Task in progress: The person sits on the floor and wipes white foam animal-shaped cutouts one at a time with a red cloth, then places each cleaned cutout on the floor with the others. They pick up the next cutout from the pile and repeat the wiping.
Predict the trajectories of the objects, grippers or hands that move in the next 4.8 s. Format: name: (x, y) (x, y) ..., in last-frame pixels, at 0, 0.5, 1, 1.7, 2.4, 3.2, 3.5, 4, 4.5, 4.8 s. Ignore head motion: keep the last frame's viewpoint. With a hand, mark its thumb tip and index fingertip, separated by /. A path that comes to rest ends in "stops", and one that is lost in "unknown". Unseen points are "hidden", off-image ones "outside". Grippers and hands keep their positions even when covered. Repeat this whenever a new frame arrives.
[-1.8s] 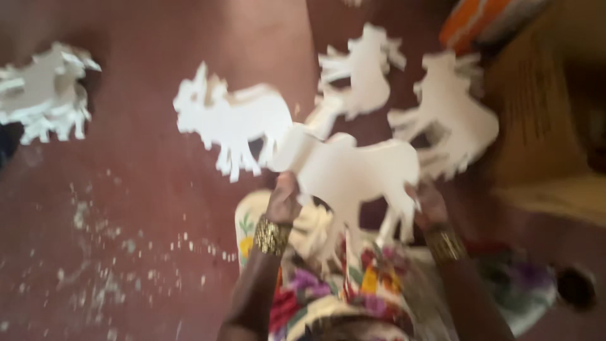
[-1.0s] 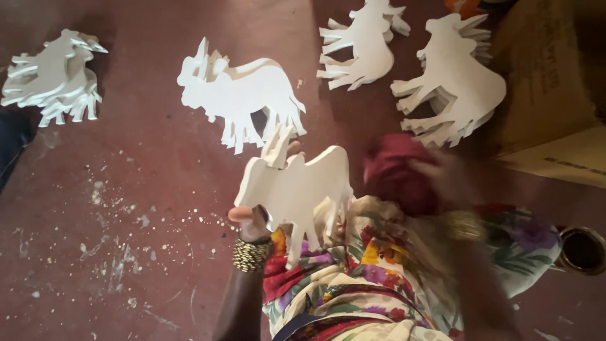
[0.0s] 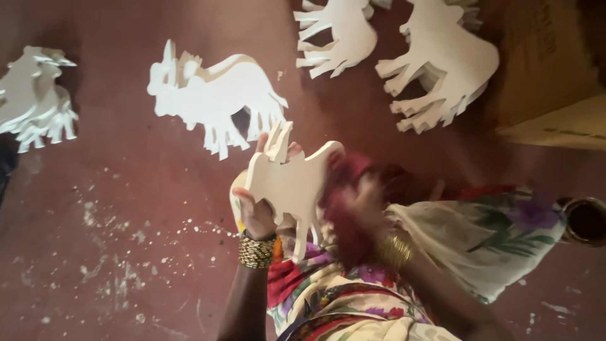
white foam bull cutout: (292, 185) (310, 194) (303, 185) (330, 173) (328, 174) (309, 167) (310, 169) (306, 170) (337, 188) (374, 213)
red cloth: (348, 204) (383, 179) (353, 201) (377, 181) (360, 184) (380, 199) (356, 172) (354, 200) (441, 168) (443, 154)
left hand: (236, 189)/(265, 140) (246, 215)/(274, 164) (255, 188)/(285, 156) (311, 207)/(331, 133) (331, 198)/(310, 124) (272, 141)/(291, 117) (281, 152)/(295, 116) (281, 159)/(299, 125) (336, 189)/(332, 153) (360, 236)/(370, 201)
right hand: (346, 187)/(356, 162) (382, 157)/(385, 130) (357, 180)/(365, 160) (368, 200)/(374, 164) (358, 195)/(365, 168) (378, 205)/(388, 177) (353, 188)/(361, 161) (348, 228)/(350, 204) (424, 198)/(427, 172) (456, 155)/(465, 121)

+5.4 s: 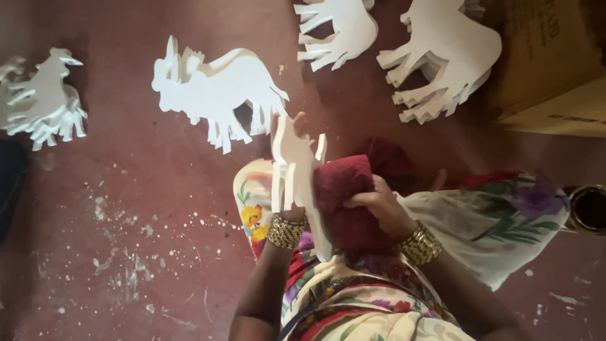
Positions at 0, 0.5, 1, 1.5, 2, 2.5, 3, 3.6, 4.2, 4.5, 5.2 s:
white foam bull cutout: (303, 180) (329, 183) (329, 162) (332, 164) (300, 180) (299, 182) (327, 213) (323, 188) (224, 179) (246, 173) (394, 90)
red cloth: (346, 199) (364, 181) (357, 185) (355, 189) (341, 208) (340, 196) (363, 165) (373, 143) (336, 207) (346, 204) (346, 204)
left hand: (307, 164)/(294, 126) (320, 147)/(301, 108) (322, 132)/(322, 109) (324, 123)/(327, 102) (275, 166)/(293, 145) (300, 177)/(296, 133) (344, 195)/(350, 171) (332, 182)/(332, 147) (185, 183)/(178, 152) (206, 167)/(197, 128) (312, 111)/(305, 95)
right hand: (354, 202)/(345, 188) (359, 193)/(350, 167) (356, 218)/(359, 200) (356, 197)/(355, 176) (347, 229)/(342, 219) (333, 218)/(329, 200) (373, 166)/(380, 143) (375, 153)/(374, 131) (343, 248)/(340, 237) (342, 250)/(343, 239) (425, 143)/(432, 134)

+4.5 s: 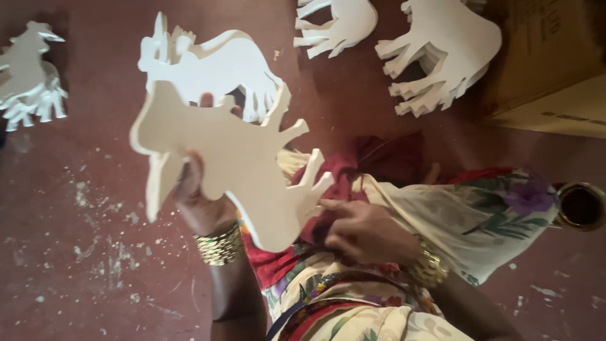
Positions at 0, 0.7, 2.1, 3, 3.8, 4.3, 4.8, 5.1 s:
white foam bull cutout: (235, 161) (393, 79) (455, 37) (457, 28) stops
white foam bull cutout: (348, 13) (348, 13) (348, 13) outside outside outside outside outside
small stack of white foam cutouts: (348, 17) (348, 17) (348, 17) (348, 17) outside (276, 5) (277, 16) (286, 17)
left hand: (191, 154)/(183, 111) (307, 99)/(300, 82) (372, 108)/(367, 99) (327, 119)/(333, 114) (331, 119)/(338, 116) (334, 117)/(342, 113) stops
right hand: (333, 244)/(334, 233) (422, 137)/(428, 128) (449, 88)/(489, 78) (359, 23)/(365, 30) (339, 23)/(354, 22) (308, 34)/(315, 23) (317, 8)/(328, 4) outside

